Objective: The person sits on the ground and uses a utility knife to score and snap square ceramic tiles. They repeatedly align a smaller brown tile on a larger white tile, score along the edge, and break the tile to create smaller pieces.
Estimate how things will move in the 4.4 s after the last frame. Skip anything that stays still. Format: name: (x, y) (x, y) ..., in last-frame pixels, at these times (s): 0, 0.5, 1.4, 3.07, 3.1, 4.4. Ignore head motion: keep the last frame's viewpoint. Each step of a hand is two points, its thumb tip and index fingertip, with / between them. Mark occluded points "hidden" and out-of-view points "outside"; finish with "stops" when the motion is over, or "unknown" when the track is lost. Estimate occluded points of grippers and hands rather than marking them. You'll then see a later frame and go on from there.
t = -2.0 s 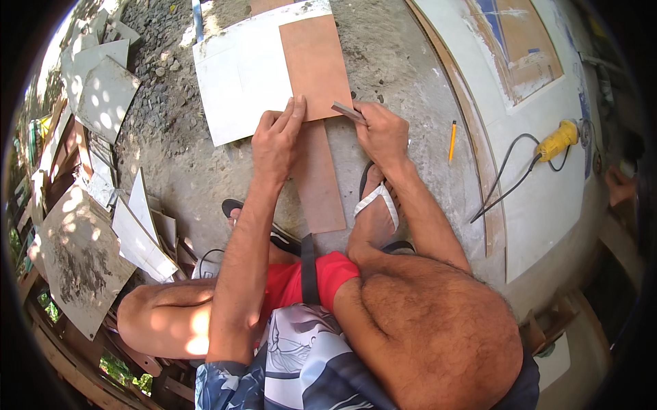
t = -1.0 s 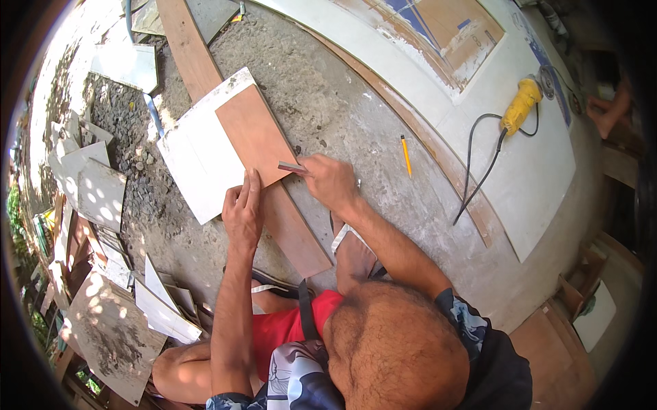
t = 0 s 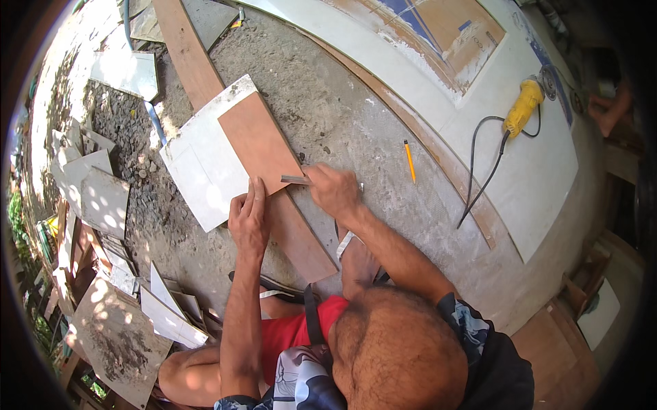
metal utility knife blade: (297, 179) (297, 178) (297, 175) (312, 168) (313, 168) (298, 134)
left hand: (260, 200)/(258, 175) (262, 198)/(258, 175) (257, 204)/(256, 175) (260, 205)/(260, 173) (261, 206)/(260, 173) (273, 184)/(238, 136)
right hand: (308, 177)/(310, 175) (308, 176)/(308, 172) (306, 176)/(307, 170) (314, 173)/(314, 169) (314, 173)/(314, 168) (292, 142)/(289, 140)

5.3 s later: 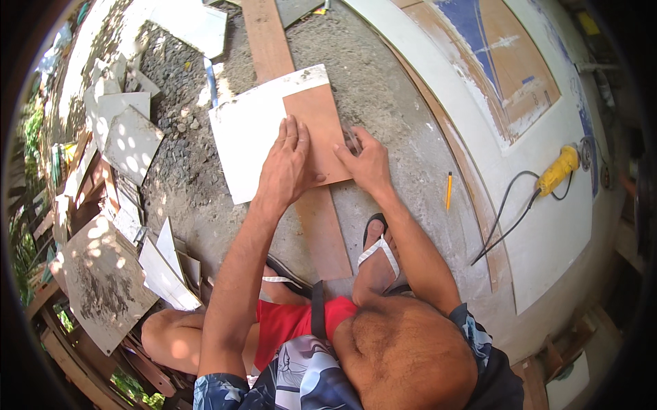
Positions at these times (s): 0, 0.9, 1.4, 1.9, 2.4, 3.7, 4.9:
small brown rectangular tile: (318, 134) (333, 127) (327, 130) (323, 136) (323, 136) (322, 133) (291, 142)
metal utility knife blade: (353, 141) (387, 99) (383, 109) (386, 105) (384, 124) (351, 135) (321, 142)
left hand: (316, 179)/(298, 123) (329, 154)/(308, 123) (311, 160)/(304, 149) (302, 146)/(284, 119) (240, 149)/(229, 142) (312, 154)/(297, 137) (246, 158)/(236, 152)
right hand: (335, 146)/(346, 133) (382, 103)/(382, 114) (376, 118)/(382, 124) (385, 116)/(385, 119) (377, 134)/(386, 141) (345, 147)/(349, 131) (317, 152)/(320, 136)

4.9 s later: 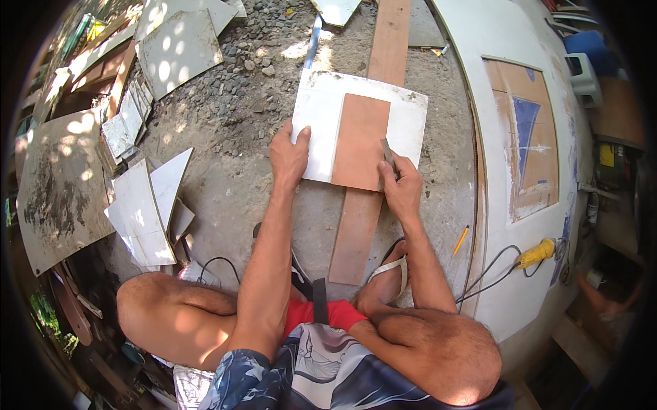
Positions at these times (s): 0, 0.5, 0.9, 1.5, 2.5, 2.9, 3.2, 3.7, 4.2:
small brown rectangular tile: (361, 141) (377, 144) stops
metal utility knife blade: (388, 155) (405, 158) (404, 158) (405, 158) (393, 190) (389, 189) (389, 187) (395, 188) (401, 190)
left hand: (308, 132)/(293, 121) (327, 142)/(308, 129) (356, 158)/(353, 131) (357, 156)/(355, 130) (357, 195)/(362, 156) (345, 185)/(359, 156) (348, 185)/(359, 157) stops
right hand: (382, 162)/(387, 150) (397, 164)/(403, 150) (398, 166)/(402, 150) (398, 166)/(401, 150) (392, 194)/(393, 170) (392, 190)/(390, 170) (390, 189)/(390, 171) (394, 188)/(392, 170) (399, 190)/(395, 171)

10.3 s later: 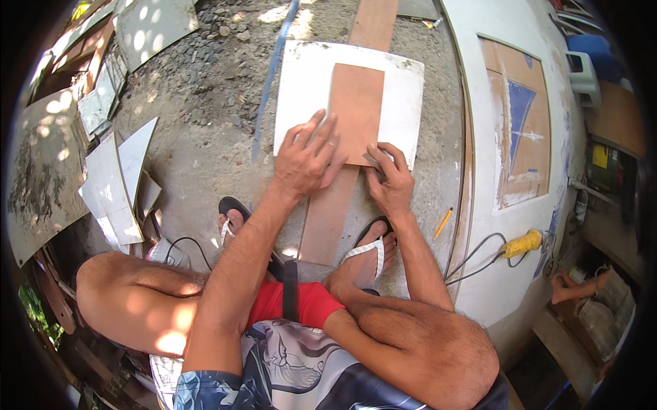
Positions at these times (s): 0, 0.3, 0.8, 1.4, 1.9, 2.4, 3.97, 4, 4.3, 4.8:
small brown rectangular tile: (355, 114) (355, 113) (363, 110) (365, 107) (358, 111) (352, 133) (358, 138) (358, 137) (359, 135) (355, 126)
metal utility knife blade: (373, 162) (379, 167) (368, 164) (350, 165) (367, 167) (371, 159) stops
left hand: (338, 155)/(336, 130) (346, 152)/(337, 140) (342, 151)/(352, 108) (329, 162)/(348, 91) (330, 155)/(353, 94) (323, 165)/(338, 116) (320, 162)/(334, 120) (320, 162)/(334, 120) (320, 159)/(335, 119) (318, 155)/(337, 120)
right hand: (369, 166)/(372, 146) (374, 168)/(374, 148) (368, 170)/(369, 149) (360, 174)/(359, 152) (368, 172)/(367, 149) stops

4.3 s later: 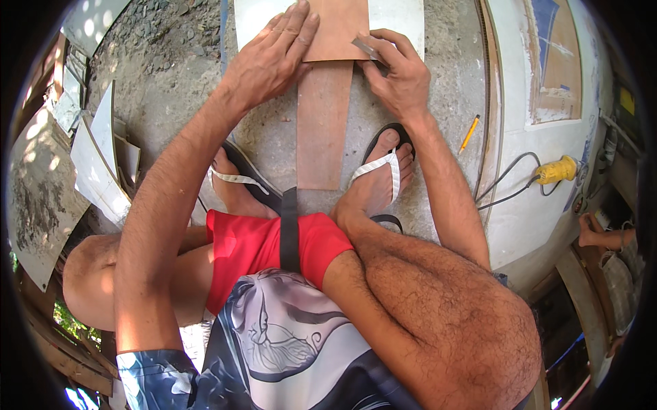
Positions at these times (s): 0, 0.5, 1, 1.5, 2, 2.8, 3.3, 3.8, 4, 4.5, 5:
small brown rectangular tile: (336, 16) (330, 10) (332, 1) (331, 4) (334, 8) outside stops
metal utility knife blade: (369, 50) (367, 53) (378, 60) (375, 56) (369, 52) outside outside outside hidden hidden hidden
left hand: (304, 65)/(311, 15) (301, 62)/(313, 15) (327, 73)/(318, 18) (330, 44)/(319, 21) (323, 42)/outside (318, 54)/outside (326, 34)/outside (335, 37)/(336, 6) (347, 48)/(341, 6) (353, 53)/outside (330, 65)/outside
right hand: (363, 60)/(364, 38) (362, 59)/(359, 38) (376, 64)/(368, 39) (372, 63)/(367, 39) (365, 62)/(361, 37) (346, 1)/(365, 5) (344, 8)/(363, 11) outside unknown

